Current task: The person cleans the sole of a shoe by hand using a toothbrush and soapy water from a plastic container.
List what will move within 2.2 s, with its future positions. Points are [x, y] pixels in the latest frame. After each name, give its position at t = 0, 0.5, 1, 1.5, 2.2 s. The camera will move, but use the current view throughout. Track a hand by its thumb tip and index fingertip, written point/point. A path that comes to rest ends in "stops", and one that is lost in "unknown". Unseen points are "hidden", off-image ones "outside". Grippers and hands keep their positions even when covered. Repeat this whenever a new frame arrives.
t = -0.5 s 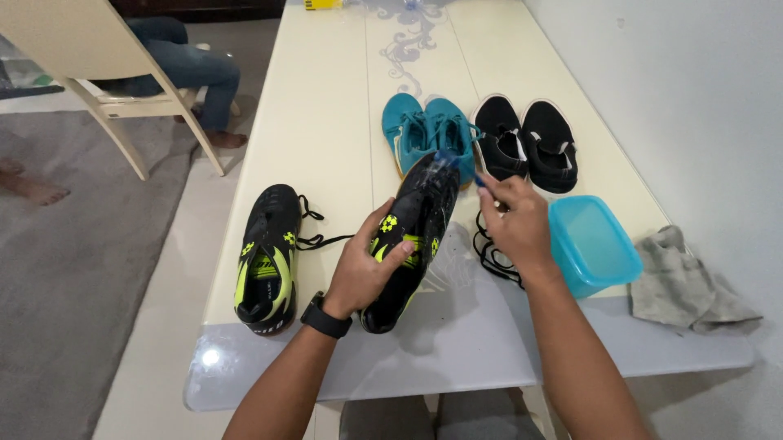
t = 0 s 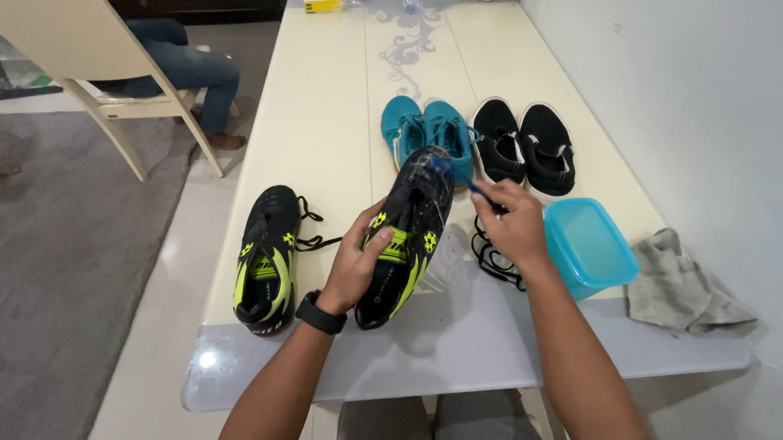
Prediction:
black and neon yellow soccer shoe: [406, 237] [403, 234] [396, 231] [391, 223] [383, 222]
blue toothbrush: [470, 185] [452, 197] [463, 184] [441, 204] [439, 203]
left hand: [388, 223]/[385, 196] [379, 221]/[381, 196] [359, 211]/[382, 197] [356, 210]/[372, 191] [347, 205]/[375, 193]
right hand: [474, 195]/[474, 185] [462, 205]/[458, 190] [473, 198]/[471, 183] [455, 211]/[451, 202] [451, 211]/[446, 197]

